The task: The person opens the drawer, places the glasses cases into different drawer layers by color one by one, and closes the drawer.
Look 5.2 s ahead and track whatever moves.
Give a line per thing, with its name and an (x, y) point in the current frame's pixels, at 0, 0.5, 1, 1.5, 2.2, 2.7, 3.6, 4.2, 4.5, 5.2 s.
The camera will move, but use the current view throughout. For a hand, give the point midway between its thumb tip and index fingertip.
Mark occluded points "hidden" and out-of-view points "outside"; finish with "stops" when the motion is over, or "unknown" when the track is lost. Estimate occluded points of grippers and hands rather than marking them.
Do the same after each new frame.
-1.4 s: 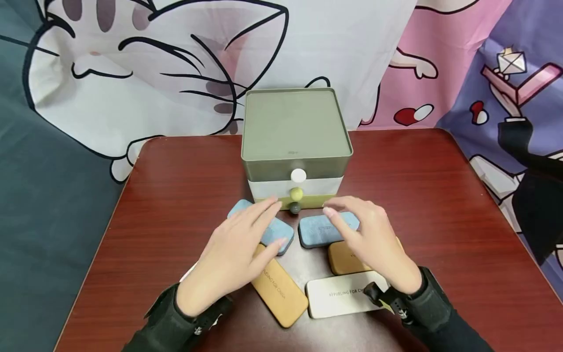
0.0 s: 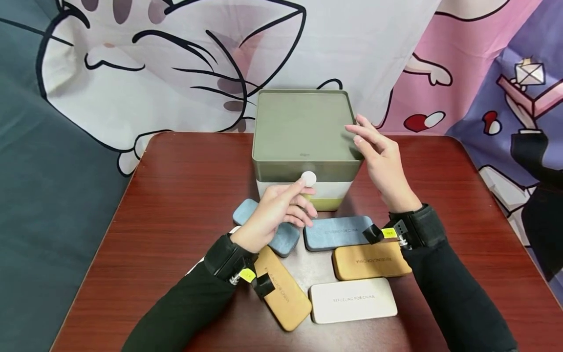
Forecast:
olive green drawer with white knob: (306, 171) (307, 171) (307, 172) (307, 173) (308, 176) (309, 177) (310, 180) stops
left hand: (306, 187) (310, 181) (309, 180) (310, 181) (309, 188) (310, 192) (311, 200) (311, 204) (311, 206) (312, 213)

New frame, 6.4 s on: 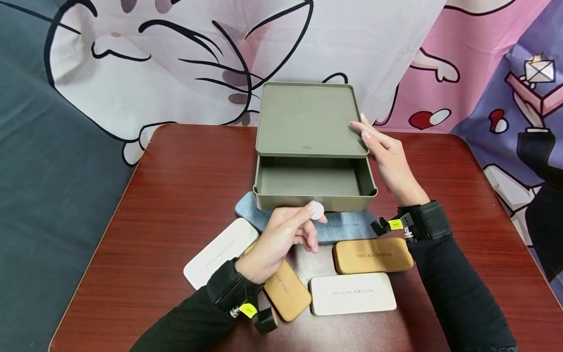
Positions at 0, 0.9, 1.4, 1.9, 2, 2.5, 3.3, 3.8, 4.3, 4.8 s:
olive green drawer with white knob: (315, 181) (315, 183) (316, 187) (315, 189) (315, 189) (316, 191) (316, 194) (316, 196) stops
left hand: (315, 214) (316, 222) (316, 231) (315, 234) (315, 235) (316, 239) (317, 249) (316, 253) (315, 260) (313, 264)

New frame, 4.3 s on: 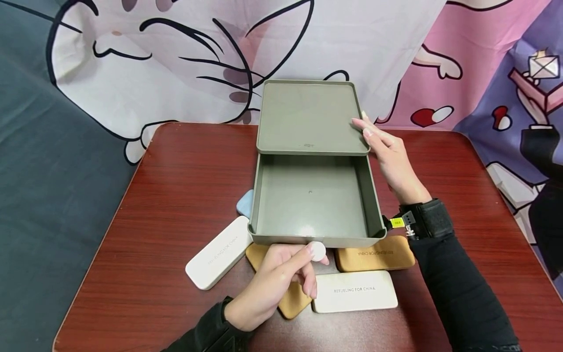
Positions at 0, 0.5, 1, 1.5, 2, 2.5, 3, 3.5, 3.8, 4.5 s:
olive green drawer with white knob: (317, 197) (316, 199) (316, 199) (316, 199) (313, 194) (311, 188) (309, 183) (307, 179) stops
green drawer cabinet: (311, 125) (311, 125) (311, 125) (311, 123) (309, 119) (308, 113) (306, 110) (306, 107) stops
left hand: (316, 258) (313, 262) (314, 262) (309, 269) (310, 255) (308, 245) (307, 238) (304, 231) stops
right hand: (352, 125) (350, 129) (345, 136) (344, 137) (341, 131) (339, 126) (337, 121) (336, 117) stops

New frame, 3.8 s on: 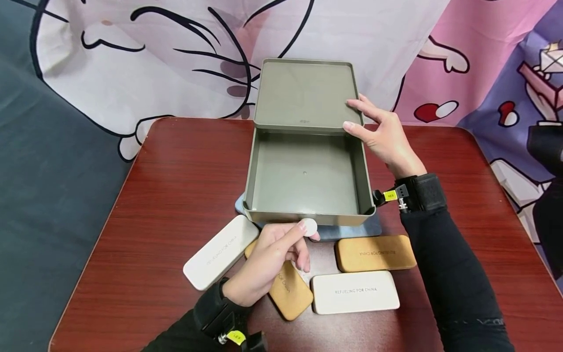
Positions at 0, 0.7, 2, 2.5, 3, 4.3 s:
white glasses case: (221, 251) (221, 251) (221, 251) (223, 252) (224, 250) (204, 190)
left hand: (307, 232) (309, 233) (241, 241) (227, 250) (222, 247) (198, 188)
right hand: (340, 113) (342, 112) (373, 189) (377, 206) (373, 210) (365, 220)

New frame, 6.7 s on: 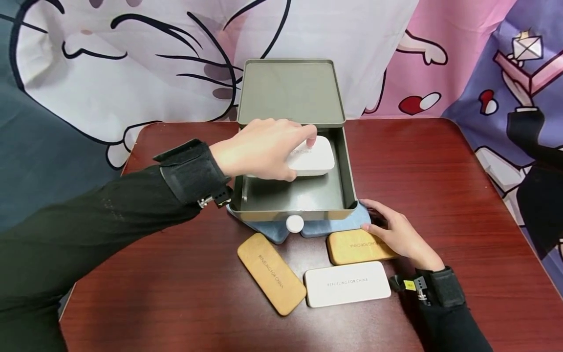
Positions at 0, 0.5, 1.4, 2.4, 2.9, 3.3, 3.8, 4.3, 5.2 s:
white glasses case: (295, 158) (300, 156) (292, 158) (290, 159) (291, 158) (292, 148) (295, 144) (295, 142) (290, 141)
left hand: (294, 159) (299, 157) (292, 152) (288, 149) (289, 151) (290, 142) (290, 137) (291, 135) (291, 149)
right hand: (355, 213) (354, 213) (355, 208) (293, 210) (292, 212) (292, 212) (292, 212) (292, 211) (306, 211)

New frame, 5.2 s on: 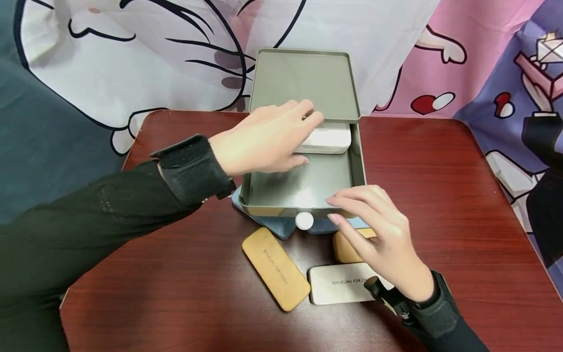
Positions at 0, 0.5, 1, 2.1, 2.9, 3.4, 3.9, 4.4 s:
left hand: (306, 144) (324, 197) (327, 256) (320, 284) (324, 282) (323, 290) (325, 288) (324, 285)
right hand: (323, 210) (357, 237) (369, 256) (366, 267) (366, 269) (364, 276) (361, 287) (362, 288)

